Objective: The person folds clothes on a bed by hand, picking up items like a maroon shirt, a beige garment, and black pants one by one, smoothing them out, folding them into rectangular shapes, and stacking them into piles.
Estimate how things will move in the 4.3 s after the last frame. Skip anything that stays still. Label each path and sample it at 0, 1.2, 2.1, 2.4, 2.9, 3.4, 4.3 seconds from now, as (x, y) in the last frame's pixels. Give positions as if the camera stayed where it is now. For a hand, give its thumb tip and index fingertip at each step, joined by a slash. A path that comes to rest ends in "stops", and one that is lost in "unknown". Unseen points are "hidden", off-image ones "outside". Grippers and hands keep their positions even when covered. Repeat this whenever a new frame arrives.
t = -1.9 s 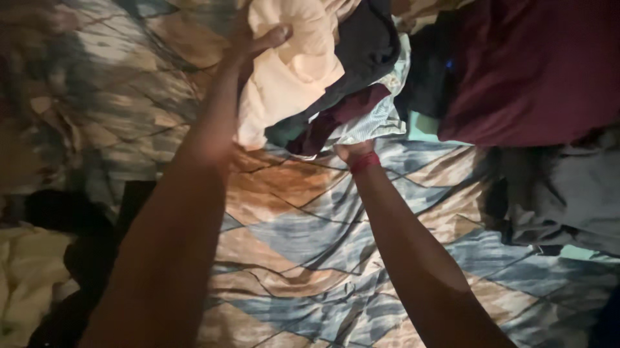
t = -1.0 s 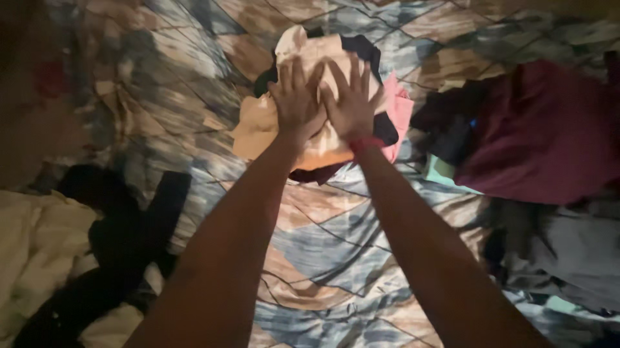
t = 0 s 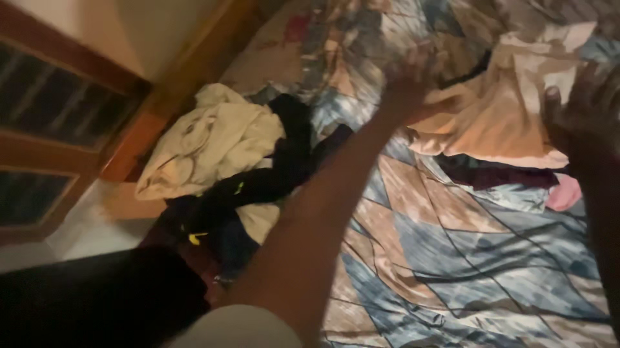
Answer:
black pants with neon yellow trim: (257, 186) (258, 183) (391, 89) (564, 186) outside outside outside
left hand: (449, 110)/(433, 60) (228, 216)/(196, 184) (364, 164)/(323, 122) outside/(586, 81) outside outside outside
right hand: (541, 101)/(566, 74) (256, 196)/(253, 170) unknown

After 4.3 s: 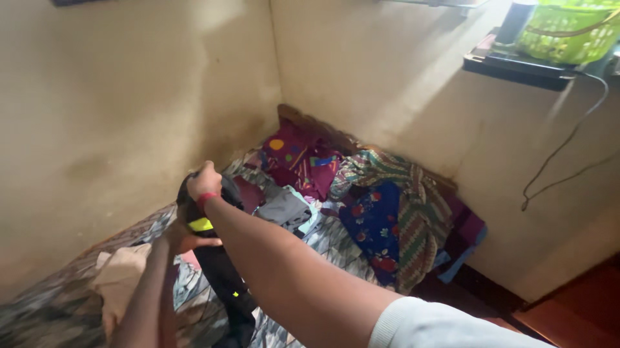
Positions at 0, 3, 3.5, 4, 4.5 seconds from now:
black pants with neon yellow trim: (215, 246) (196, 220) (194, 222) (166, 227) (197, 248)
left hand: (217, 240)/(194, 205) (173, 190)/(159, 200) (174, 184)/(158, 193) (169, 172)/(150, 178) (155, 171)/(134, 169)
right hand: (193, 173)/(200, 166) (188, 194)/(181, 175) (149, 177)/(138, 138) (185, 225)/(176, 201) (181, 224)/(172, 198)

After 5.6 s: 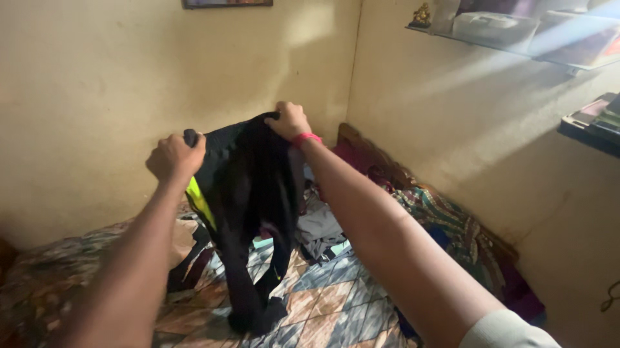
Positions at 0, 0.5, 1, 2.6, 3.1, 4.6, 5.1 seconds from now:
black pants with neon yellow trim: (250, 193) (247, 205) (227, 214) (245, 181) (254, 211) (239, 199) (240, 219)
left hand: (205, 136)/(184, 148) (221, 103)/(215, 117) (217, 132)/(201, 114) (236, 196)/(231, 184) (253, 243)/(257, 237) (168, 156)/(210, 150) (170, 193)/(177, 190)
right hand: (264, 123)/(276, 115) (226, 85)/(228, 92) (216, 134)/(198, 107) (222, 72)/(205, 62) (229, 123)/(220, 110) (269, 227)/(260, 216) (244, 191)/(239, 178)

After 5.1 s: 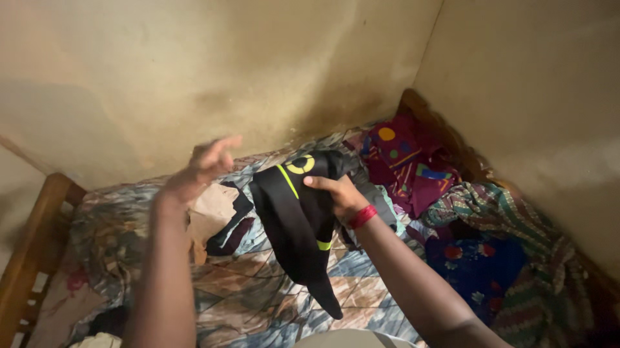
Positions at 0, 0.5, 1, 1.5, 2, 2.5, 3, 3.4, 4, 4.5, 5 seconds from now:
black pants with neon yellow trim: (300, 208) (305, 192) (281, 168) (312, 185) (300, 204) (299, 230) (283, 244) (314, 286) (326, 288) (356, 227) (354, 230)
left hand: (231, 169)/(237, 160) (302, 192)/(298, 172) (262, 147)/(267, 143) (283, 159)/(298, 162) (288, 174)/(248, 160) (337, 205)/(305, 169) (324, 215)/(291, 186) (334, 235)/(306, 216) (351, 227)/(328, 210) (389, 198)/(372, 180) (362, 219)/(361, 197)
right hand: (307, 179)/(303, 162) (297, 143)/(297, 137) (355, 196)/(340, 206) (324, 191)/(294, 187) (347, 178)/(316, 163) (332, 201)/(308, 188) (313, 217)/(292, 207) (327, 247)/(309, 243) (345, 248)/(330, 246) (384, 199)/(377, 200) (359, 206)/(368, 190)

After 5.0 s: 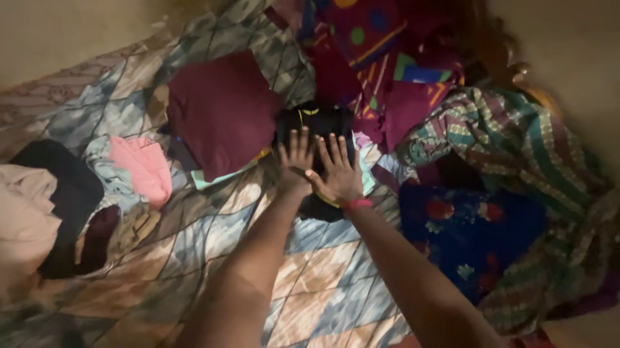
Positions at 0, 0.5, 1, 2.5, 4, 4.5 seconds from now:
left hand: (320, 171)/(316, 136) (312, 179)/(305, 140) (316, 179)/(309, 141) (147, 317)/(120, 292) outside outside
right hand: (305, 172)/(323, 135) (307, 166)/(317, 136) (312, 166)/(320, 137) (225, 179)/(223, 153) outside outside

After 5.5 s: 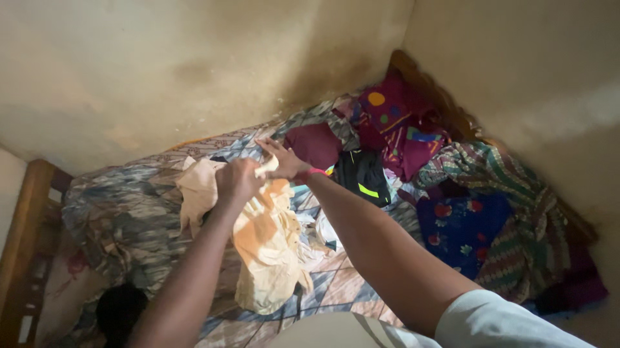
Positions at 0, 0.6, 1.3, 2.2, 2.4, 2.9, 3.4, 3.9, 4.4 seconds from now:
pale yellow shirt: (266, 242) (260, 220) (281, 209) (277, 160) (273, 167) (278, 193) (259, 171) (266, 147) (265, 152)
left hand: (266, 178)/(257, 168) (234, 167)/(218, 136) (277, 145)/(256, 144) (223, 74)/(219, 89) (230, 85)/(229, 96) (248, 100)/(261, 109) (250, 94)/(246, 89) (239, 68)/(194, 44) (241, 95)/(218, 72)
right hand: (262, 181)/(258, 140) (277, 154)/(277, 145) (276, 121)/(269, 113) (296, 71)/(290, 62) (288, 80)/(278, 68) (256, 106)/(249, 114) (256, 128)/(255, 98) (257, 98)/(256, 74) (290, 128)/(291, 102)

